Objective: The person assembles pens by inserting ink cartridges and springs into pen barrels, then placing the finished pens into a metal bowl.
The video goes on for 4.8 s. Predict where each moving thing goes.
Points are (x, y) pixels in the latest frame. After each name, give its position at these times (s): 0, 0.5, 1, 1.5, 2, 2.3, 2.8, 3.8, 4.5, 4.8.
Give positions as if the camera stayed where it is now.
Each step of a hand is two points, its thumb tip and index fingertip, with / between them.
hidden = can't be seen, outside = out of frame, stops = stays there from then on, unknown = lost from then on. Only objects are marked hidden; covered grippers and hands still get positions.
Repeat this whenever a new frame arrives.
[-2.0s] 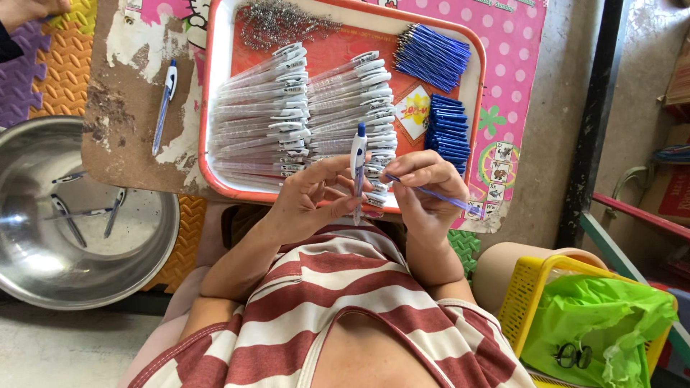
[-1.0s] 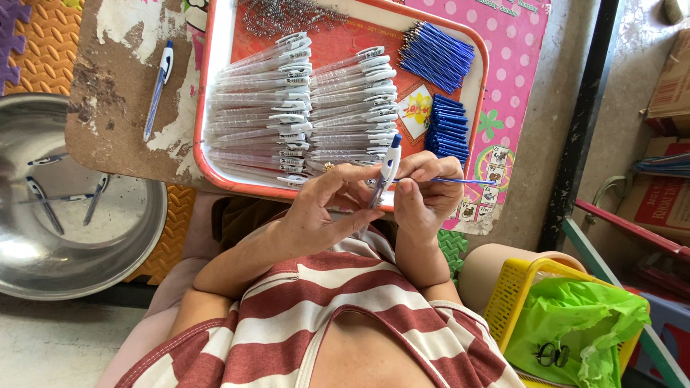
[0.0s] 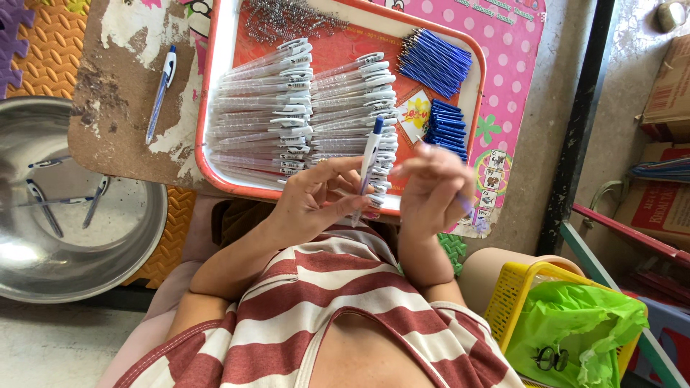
clear pen barrel with white clip: (367, 172) (382, 196) (376, 208) (333, 185) (342, 194) (377, 206) (327, 165) (300, 44) (277, 95) (232, 3)
blue ink cartridge: (457, 194) (426, 146) (523, 130) (478, 209) (468, 210) (425, 195) (421, 182) (413, 159) (412, 174) (445, 174)
blue ink cartridge: hidden hidden hidden hidden hidden hidden (373, 186) (387, 140) (388, 164) (418, 164)
blue pen clicker: (378, 126) (404, 153) (497, 127) (449, 185) hidden hidden hidden hidden hidden hidden
left hand: (365, 206)/(370, 162) (370, 218)/(388, 184) (361, 231)/(381, 199) (329, 204)/(341, 169) (336, 212)/(349, 171) (350, 227)/(360, 208) (334, 173)/(334, 161) (302, 41)/(297, 40) (311, 103)/(313, 100) (244, 8)/(238, 6)
right hand: (452, 178)/(430, 168) (418, 135)/(396, 150) (536, 118)/(499, 119) (457, 184)/(459, 180) (449, 190)/(453, 184) (404, 195)/(396, 180) (358, 180)/(353, 173) (387, 144)/(389, 140) (387, 165)/(387, 161) (419, 167)/(421, 163)

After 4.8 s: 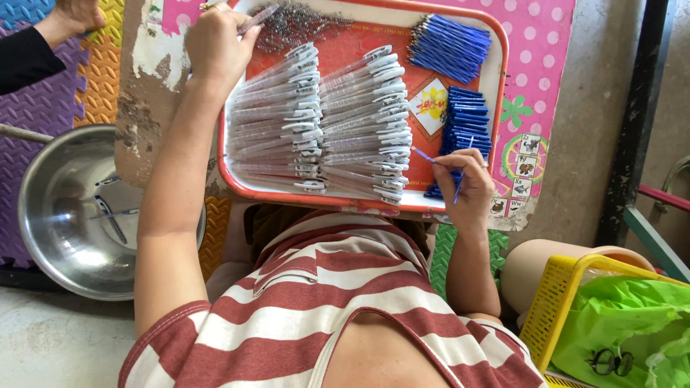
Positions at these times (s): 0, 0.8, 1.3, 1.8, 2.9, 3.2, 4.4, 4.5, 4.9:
clear pen barrel with white clip: (246, 24) (242, 73) (337, 105) (362, 179) hidden hidden hidden hidden hidden
clear pen with blue clicker: (189, 115) (189, 115) (189, 115) (189, 115) (294, 140) (359, 175) (377, 188) stops
blue ink cartridge: (464, 170) (460, 80) (422, 109) (422, 185) (429, 195) (430, 188) (433, 181) (430, 178) (433, 183)
left hand: (257, 27)/(252, 25) (252, 68)/(264, 58) (343, 110)/(341, 104) (148, 119)/(140, 106) (294, 167)/(290, 152) (352, 194)/(358, 178) (378, 217)/(373, 193) stops
right hand: (436, 165)/(438, 161) (449, 66)/(450, 59) (388, 118)/(389, 98) (393, 188)/(392, 173) (411, 201)/(415, 192) (409, 192)/(420, 185) (388, 185)/(408, 182) (388, 184)/(407, 180) (385, 181)/(405, 181)

